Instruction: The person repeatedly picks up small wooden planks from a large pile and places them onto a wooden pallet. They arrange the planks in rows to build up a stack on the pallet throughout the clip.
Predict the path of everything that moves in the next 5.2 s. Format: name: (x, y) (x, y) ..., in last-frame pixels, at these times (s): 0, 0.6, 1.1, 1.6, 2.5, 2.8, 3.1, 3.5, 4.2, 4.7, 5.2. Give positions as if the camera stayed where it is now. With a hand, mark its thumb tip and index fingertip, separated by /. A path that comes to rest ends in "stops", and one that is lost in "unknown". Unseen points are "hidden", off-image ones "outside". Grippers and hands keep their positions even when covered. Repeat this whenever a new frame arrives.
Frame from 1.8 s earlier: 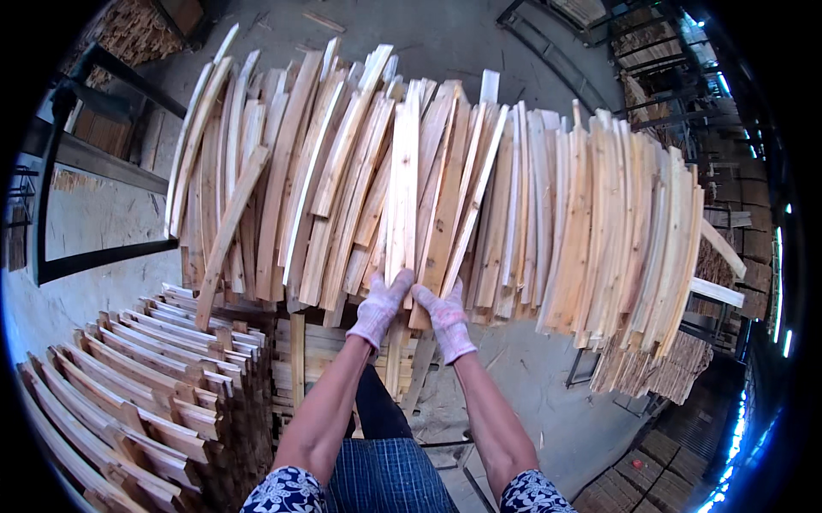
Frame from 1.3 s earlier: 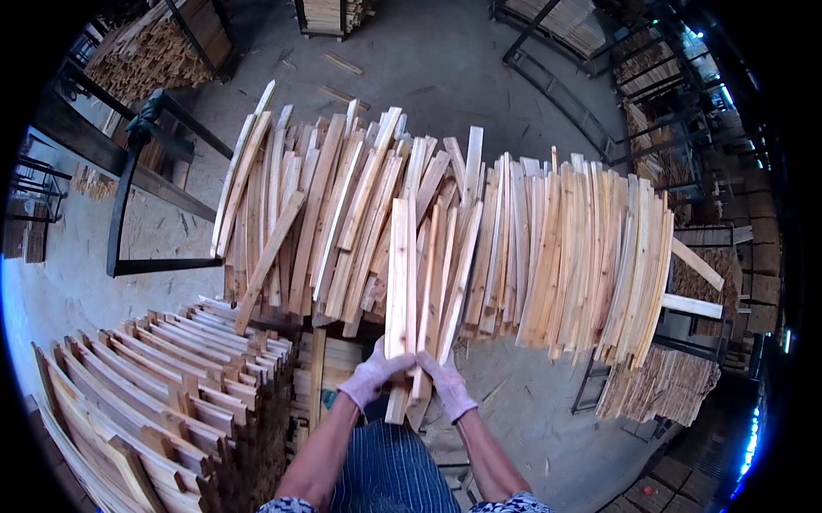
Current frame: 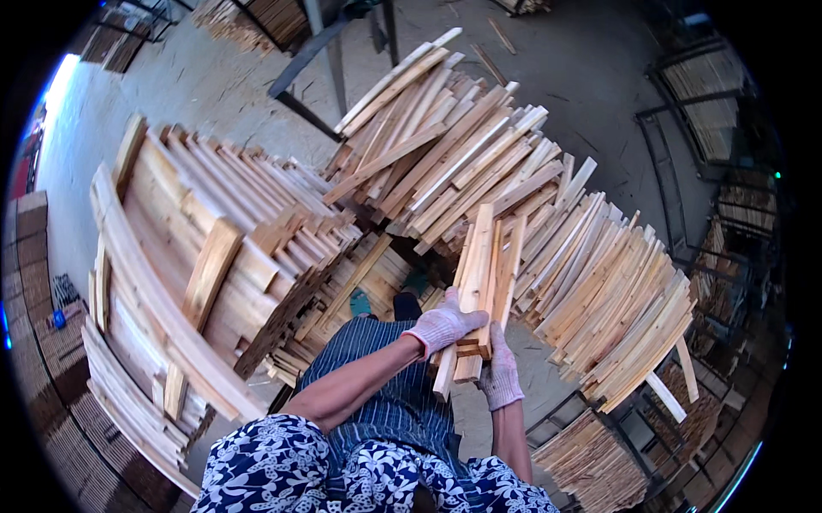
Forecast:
first bundle of wooden planks: (483, 292) (567, 289) (37, 352) (115, 373) (119, 395) (118, 412) (120, 415) (113, 406) (120, 400) (121, 366) (123, 367)
left hand: (487, 316)/(453, 293) (468, 429)/(447, 304) (146, 494)/(90, 359) (142, 330)/(136, 328) (129, 356)/(131, 345) (128, 361)/(122, 355) (142, 401)/(129, 396) (149, 400)/(135, 396) (148, 398)/(135, 393) (151, 337)/(136, 326) (162, 337)/(139, 329)
right hand: (496, 323)/(477, 319) (474, 413)/(477, 394) (130, 447)/(86, 341) (135, 317)/(133, 265) (136, 328)/(127, 283) (128, 373)/(119, 323) (146, 357)/(124, 321) (137, 350)/(113, 317) (154, 352)/(142, 335) (140, 316)/(126, 286) (149, 313)/(134, 296)

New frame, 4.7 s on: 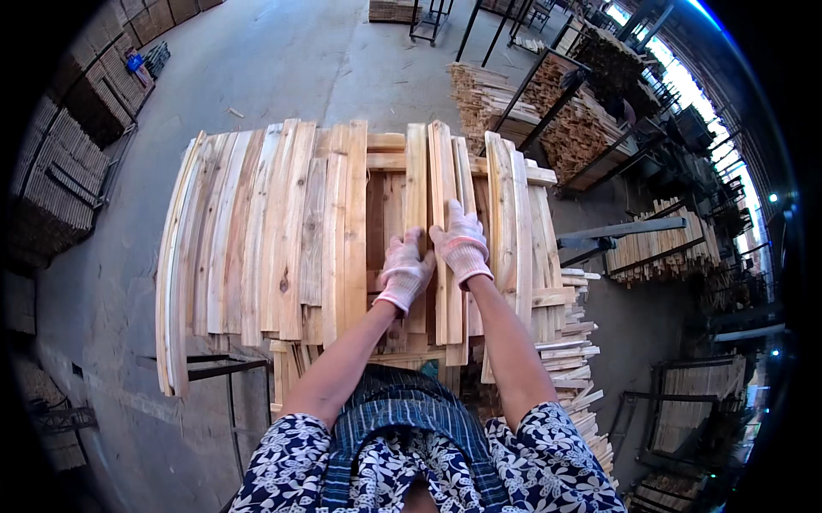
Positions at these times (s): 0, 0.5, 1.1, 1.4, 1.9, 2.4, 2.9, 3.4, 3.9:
first bundle of wooden planks: (430, 237) (408, 233) (396, 233) (383, 234) (399, 241) (399, 227) (389, 230) stops
thin wooden spacer strips: (168, 256) (168, 256) (168, 256) (168, 256) (168, 256) (168, 256) (185, 246) (279, 253) (300, 252)
thin wooden spacer strips: (179, 259) (179, 259) (179, 259) (179, 259) (179, 259) (179, 259) (197, 247) (296, 250) (314, 237)
left hand: (425, 251)/(413, 226) (405, 256)/(389, 222) (392, 251)/(383, 223) (379, 259)/(377, 230) (388, 262)/(386, 235) (240, 236)/(222, 221) (201, 247)/(177, 241) (302, 185)/(279, 194) (255, 180)/(251, 188)
right hand: (434, 230)/(453, 207) (427, 236)/(434, 214) (427, 242)/(437, 211) (392, 241)/(391, 220) (438, 245)/(457, 204) (443, 214)/(454, 192) (403, 218)/(417, 196) (290, 236)/(296, 226) (316, 256)/(322, 216)

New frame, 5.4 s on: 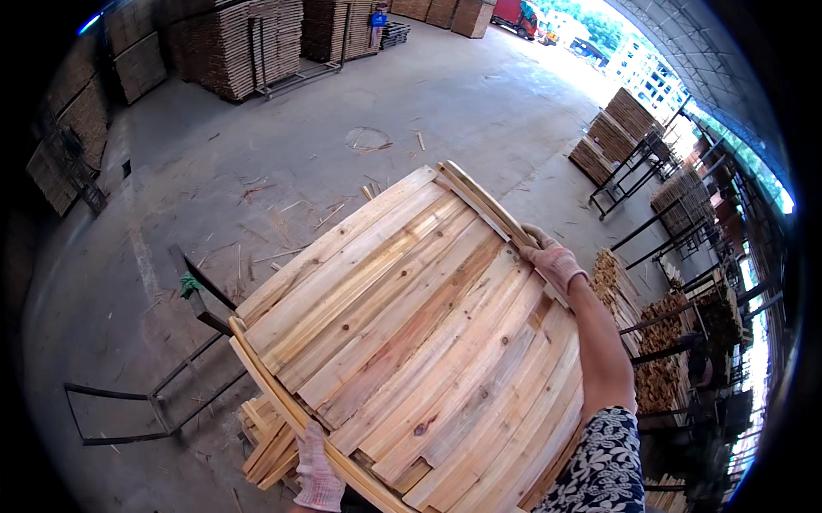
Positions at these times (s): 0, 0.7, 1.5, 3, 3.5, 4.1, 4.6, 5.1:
thin wooden spacer strips: (308, 430) (322, 435) (336, 476) (380, 396) (389, 408) (439, 457) stops
thin wooden spacer strips: (507, 231) (481, 238) (520, 277) (520, 270) stops
bunch of long wooden planks: (582, 487) (582, 487) (582, 487) (582, 487) (582, 487) (562, 491) (559, 488) (580, 472)
left hand: (326, 443)/(312, 420) (311, 429)/(316, 414) (306, 429)/(300, 421) (436, 437)/(438, 386) (383, 427)/(401, 400) (338, 210)/(324, 204) (559, 492)/(579, 456) (611, 474)/(593, 440)
right hand: (519, 253)/(520, 228) (496, 265)/(496, 235) (557, 392)/(576, 365) (478, 472)/(476, 449) (465, 491)/(467, 467) (566, 489)/(587, 486) (571, 485)/(581, 483) (590, 482)/(607, 464)

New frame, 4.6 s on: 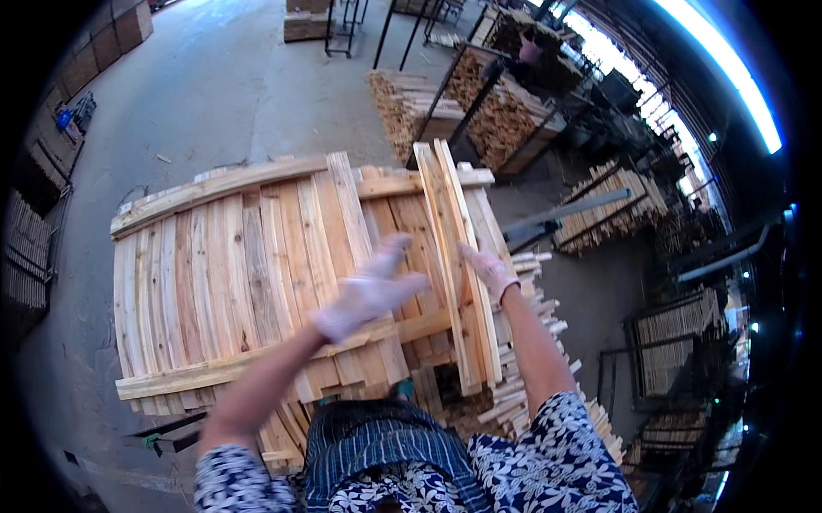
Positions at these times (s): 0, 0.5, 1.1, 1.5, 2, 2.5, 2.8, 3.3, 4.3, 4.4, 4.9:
bunch of long wooden planks: (462, 263) (437, 242) (224, 283) (234, 238) (228, 284) stops
second bundle of wooden planks: hidden hidden hidden hidden (523, 356) (523, 356) (521, 354) (520, 354) (523, 358) (531, 364) (531, 375)
left hand: (418, 279)/(406, 236) (457, 219)/(415, 210) (236, 278)/(209, 251) (281, 268)/(267, 224) (514, 401)/(511, 390) (490, 337)/(479, 328) (501, 341)/(489, 324) (514, 349)/(496, 335) (518, 357)/(497, 357) (512, 368)/(497, 374) (521, 378)/(502, 386)
right hand: (464, 253)/(479, 241) (459, 239)/(456, 212) (251, 335)/(256, 312) (499, 352)/(507, 332) (481, 430)/(476, 434) (477, 418)/(478, 430) (487, 404)/(485, 413) (518, 371)/(509, 380) (524, 378)/(514, 382) (528, 387)/(517, 389) (535, 391)/(524, 391)

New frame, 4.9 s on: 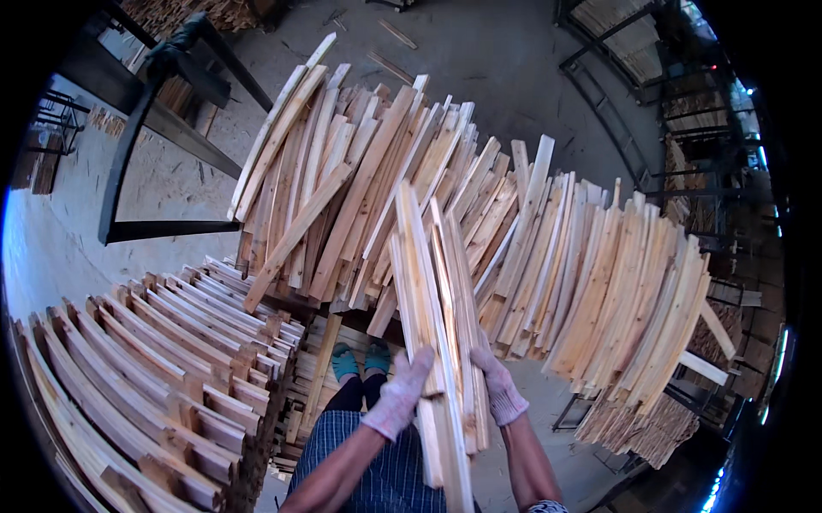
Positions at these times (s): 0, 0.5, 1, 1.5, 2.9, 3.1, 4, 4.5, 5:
second bundle of wooden planks: (439, 333) (459, 386) (462, 409) (99, 504) (99, 413) (90, 467) (100, 478) (102, 483) (102, 472)
left hand: (426, 350)/(420, 352) (445, 336)/(433, 340) (473, 430)/(407, 393) unknown
right hand: (475, 350)/(466, 330) (471, 333)/(453, 331) (507, 405)/(491, 362) unknown

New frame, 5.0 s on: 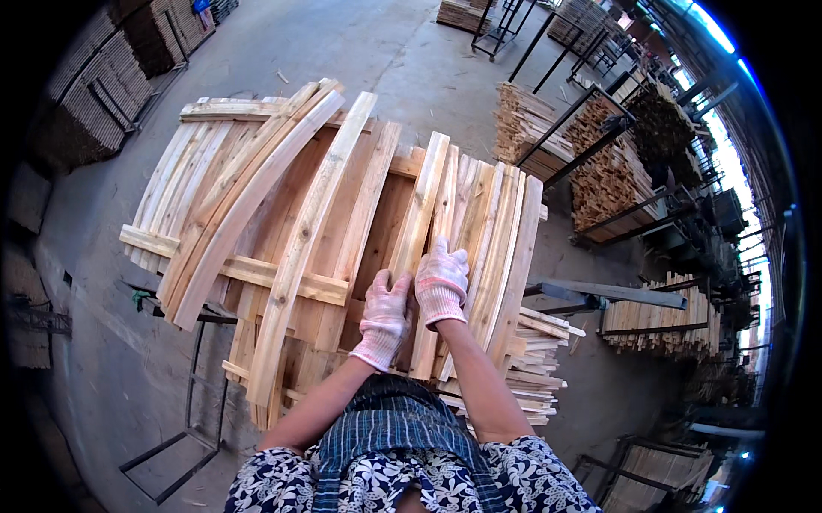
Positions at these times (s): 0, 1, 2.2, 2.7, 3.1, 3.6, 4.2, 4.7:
second bundle of wooden planks: (456, 263) (463, 261) (472, 264) (461, 264) (416, 248) (420, 253) (446, 247) (480, 289)
left hand: (406, 299)/(403, 272) (479, 273)/(479, 259) (488, 311)/(497, 282) (461, 297)/(461, 265) (423, 304)/(416, 270) (415, 380)/(422, 334) (394, 371)/(419, 338) (484, 436)/(485, 428)
right hand: (430, 260)/(444, 244) (488, 269)/(527, 260) (523, 282)/(553, 262) (499, 283)/(535, 262) (443, 260)/(480, 234) (467, 263)/(487, 236) (451, 263)/(468, 242) (477, 415)/(478, 413)

